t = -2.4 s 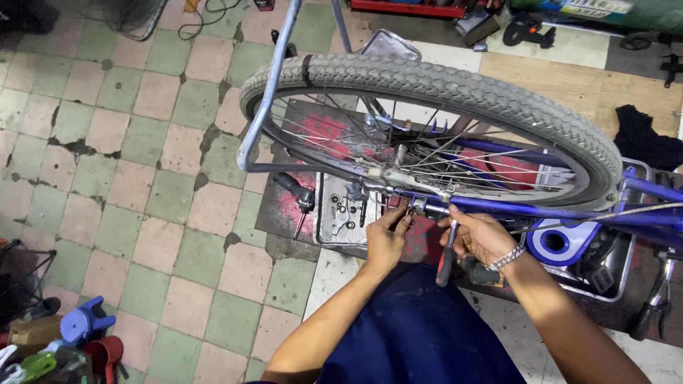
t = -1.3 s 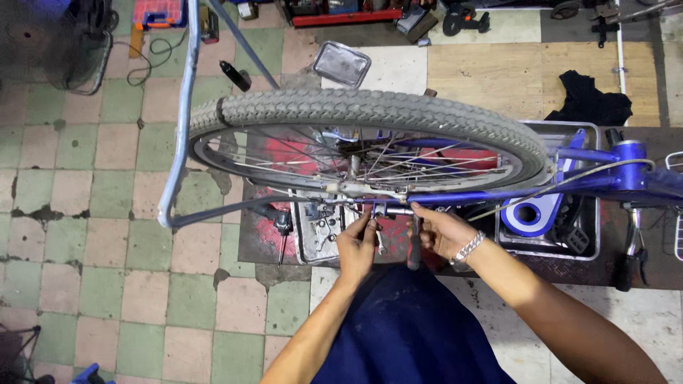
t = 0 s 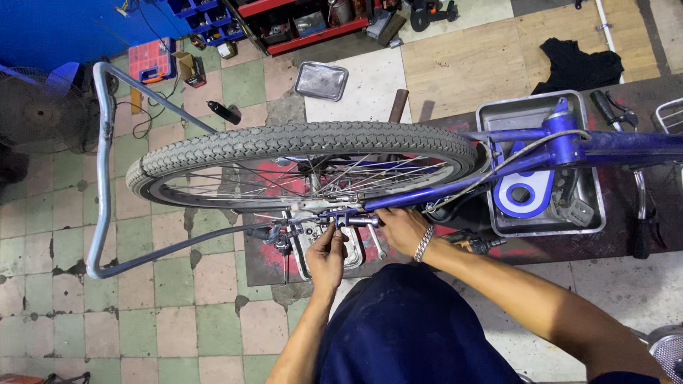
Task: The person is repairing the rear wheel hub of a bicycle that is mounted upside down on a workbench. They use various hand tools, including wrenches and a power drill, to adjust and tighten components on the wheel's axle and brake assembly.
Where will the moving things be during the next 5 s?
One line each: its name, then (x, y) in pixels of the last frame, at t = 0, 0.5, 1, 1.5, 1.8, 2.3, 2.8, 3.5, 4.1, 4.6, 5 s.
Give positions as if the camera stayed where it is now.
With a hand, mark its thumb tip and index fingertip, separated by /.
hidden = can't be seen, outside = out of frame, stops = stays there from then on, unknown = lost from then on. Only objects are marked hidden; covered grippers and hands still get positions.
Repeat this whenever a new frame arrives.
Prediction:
ratchet wrench with red and black handle: (376, 221) (376, 215) (381, 215) (383, 214) (380, 237) (379, 236) (380, 245) (378, 243) (384, 233) (387, 215) (395, 194)
small steel spanner: (334, 227) (336, 225) (340, 225) (341, 223) (341, 221) (341, 219) (342, 220) (342, 221) (345, 213) hidden hidden
left hand: (339, 232)/(337, 219) (341, 230)/(339, 218) (344, 229)/(342, 218) (345, 228)/(343, 217) (344, 226)/(344, 216) (344, 224)/(342, 213) (345, 226)/(343, 215) (346, 226)/(343, 215) (348, 217)/(346, 205) (349, 211)/(345, 199) (352, 209)/(349, 196)
right hand: (379, 228)/(379, 214) (385, 224)/(384, 213) (386, 220)/(385, 211) (386, 221)/(388, 213) (377, 222)/(374, 236) (375, 231)/(379, 244) (376, 227)/(375, 240) (374, 230)/(377, 243) (377, 219)/(380, 231) (380, 205)/(381, 217) (389, 209)/(394, 200)

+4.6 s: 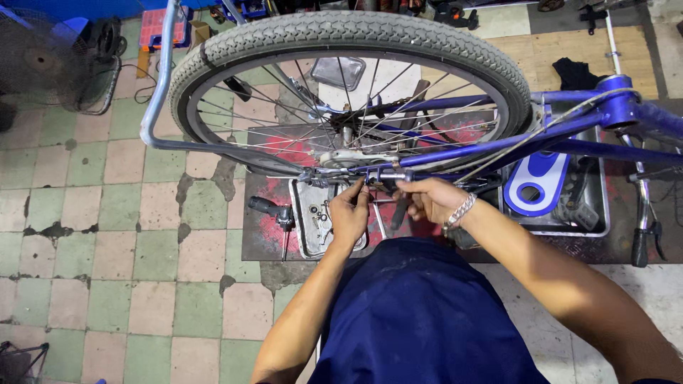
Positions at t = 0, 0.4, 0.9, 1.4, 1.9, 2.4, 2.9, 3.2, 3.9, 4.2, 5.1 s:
ratchet wrench with red and black handle: (403, 196) (413, 177) (416, 181) (407, 202) (406, 200) (408, 189) (408, 181) (403, 208) (411, 185) (414, 187) (416, 193)
left hand: (366, 187)/(363, 176) (369, 186)/(367, 175) (370, 185)/(367, 173) (370, 185)/(367, 175) (368, 188)/(366, 176) (366, 189)/(364, 178) (366, 190)/(364, 178) (365, 193)/(363, 180) (369, 194)/(365, 181) (365, 190)/(371, 187) (369, 188)/(371, 201)
right hand: (398, 185)/(397, 198) (406, 191)/(410, 184) (409, 189)/(414, 187) (401, 192)/(404, 203) (400, 187)/(398, 201) (399, 195)/(404, 196) (404, 189)/(407, 180) (396, 190)/(393, 199) (393, 187)/(399, 193) (398, 186)/(401, 195) (401, 191)/(405, 201)

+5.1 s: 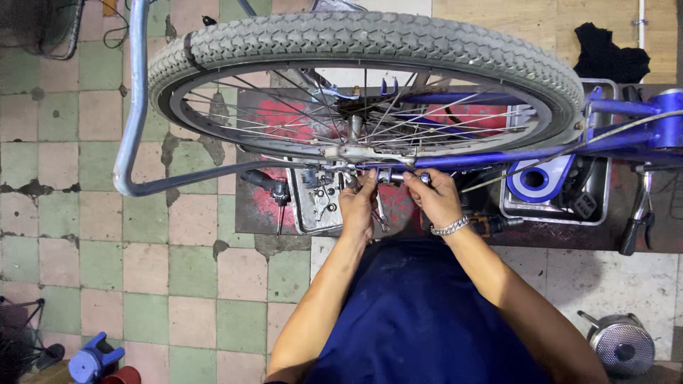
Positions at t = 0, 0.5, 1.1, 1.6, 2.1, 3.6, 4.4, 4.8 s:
ratchet wrench with red and black handle: (423, 179) (420, 183) (421, 181) (422, 181) (423, 181) (428, 191) (424, 206) (417, 228)
small steel spanner: (350, 186) (352, 186) (352, 186) (350, 186) (351, 186) (353, 186) (343, 206) (367, 246)
left hand: (373, 171)/(374, 185) (369, 174)/(371, 184) (369, 179)/(374, 175) (370, 176)/(374, 176) (370, 171)/(373, 180) (370, 175)/(373, 179) (359, 203)/(358, 202) (387, 218)/(392, 227)
right hand: (406, 176)/(410, 187) (403, 178)/(407, 189) (404, 177)/(406, 186) (403, 176)/(406, 185) (404, 176)/(407, 185) (413, 177)/(414, 184) (426, 189)/(423, 193) (402, 224)/(406, 221)

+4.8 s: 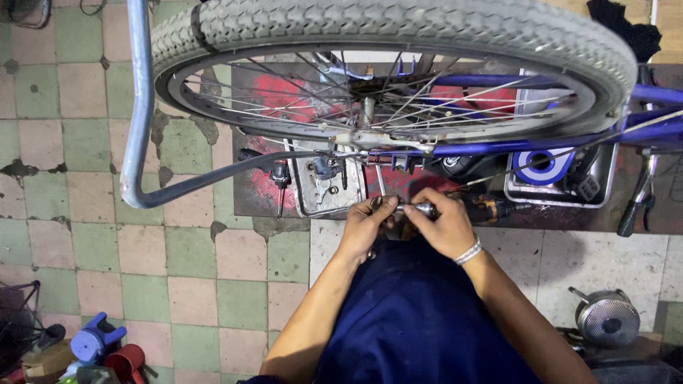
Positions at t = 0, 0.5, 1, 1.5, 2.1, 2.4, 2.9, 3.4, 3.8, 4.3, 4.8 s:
ratchet wrench with red and black handle: (425, 211) (429, 226) (418, 193) (403, 231) (385, 238) (382, 239) (381, 239) (379, 239) (380, 246) (382, 255) (387, 261)
small steel spanner: (372, 229) (365, 238) (353, 207) (341, 216) (322, 221) (317, 220) (315, 223) (314, 226) (322, 217) (321, 211) (318, 220)
metal folding foot peg: (401, 163) (401, 163) (403, 170) (389, 220) (362, 229) (358, 227) (357, 227) (354, 226) (360, 228) (363, 233) (361, 222)
left hand: (394, 201)/(398, 211) (384, 214)/(384, 213) (373, 205)/(376, 204) (372, 222)/(367, 214) (352, 219)/(351, 213) (348, 218)/(341, 212) (347, 219)/(338, 215) (346, 215)/(341, 213) (348, 215)/(348, 206) (342, 206)/(344, 206) (349, 217)/(344, 209)
right hand: (409, 208)/(414, 204) (409, 213)/(417, 215) (397, 182)/(413, 166) (389, 217)/(387, 212) (364, 230)/(362, 219) (360, 228)/(358, 221) (360, 229)/(357, 219) (356, 228)/(356, 217) (369, 225)/(362, 207) (371, 231)/(359, 209) (359, 233)/(366, 205)

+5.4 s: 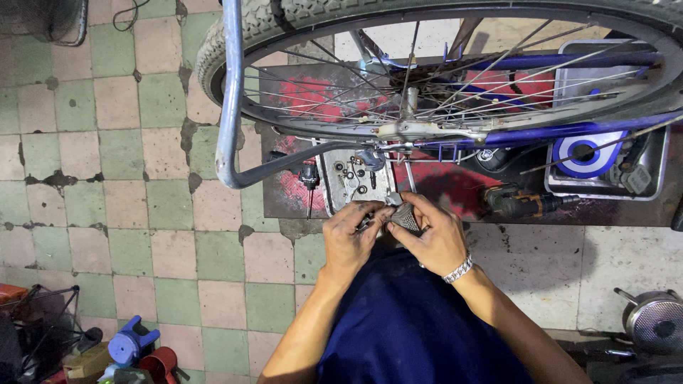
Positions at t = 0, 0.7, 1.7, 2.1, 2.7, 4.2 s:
ratchet wrench with red and black handle: hidden hidden hidden (417, 262) hidden (402, 195)
small steel spanner: (364, 223) (366, 223) (363, 218) (368, 251) hidden (348, 201)
metal folding foot peg: (401, 214) (400, 216) (401, 217) (385, 222) hidden (347, 184)
left hand: (387, 212)/(382, 203) (387, 210)/(377, 206) (379, 219)/(378, 205) (380, 208)/(385, 209) (368, 168)/(367, 173) (413, 199)/(406, 199)
right hand: (391, 227)/(403, 195) (391, 229)/(403, 197) (391, 229)/(405, 200) (379, 210)/(383, 200) (413, 226)/(411, 225) (426, 287)/(422, 289)

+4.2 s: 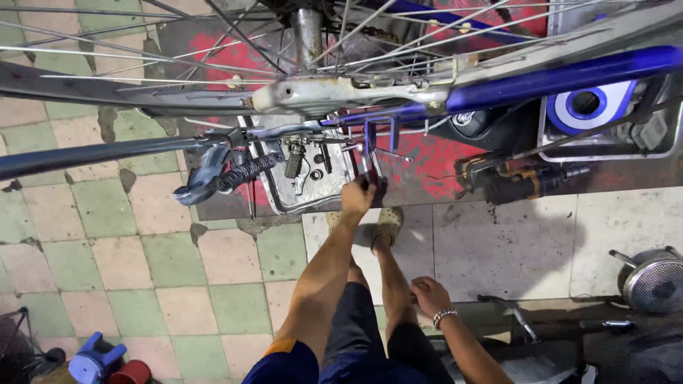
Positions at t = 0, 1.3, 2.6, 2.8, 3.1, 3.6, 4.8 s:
red and gray cordless impact driver: (245, 171) (335, 307) (419, 279) (406, 282) (412, 278) (412, 268) (423, 318)
left hand: (382, 175)/(373, 175) (289, 301)/(291, 281) (412, 118)/(410, 74) (405, 115)/(403, 80) (403, 111)/(401, 83) (394, 114)/(394, 89) (405, 199)/(435, 145)
right hand: (404, 276)/(401, 277) (343, 319)/(334, 281) (390, 263)/(418, 248) (392, 275)/(439, 254) (370, 263)/(382, 253) (370, 256)/(390, 233) (377, 299)/(382, 287)

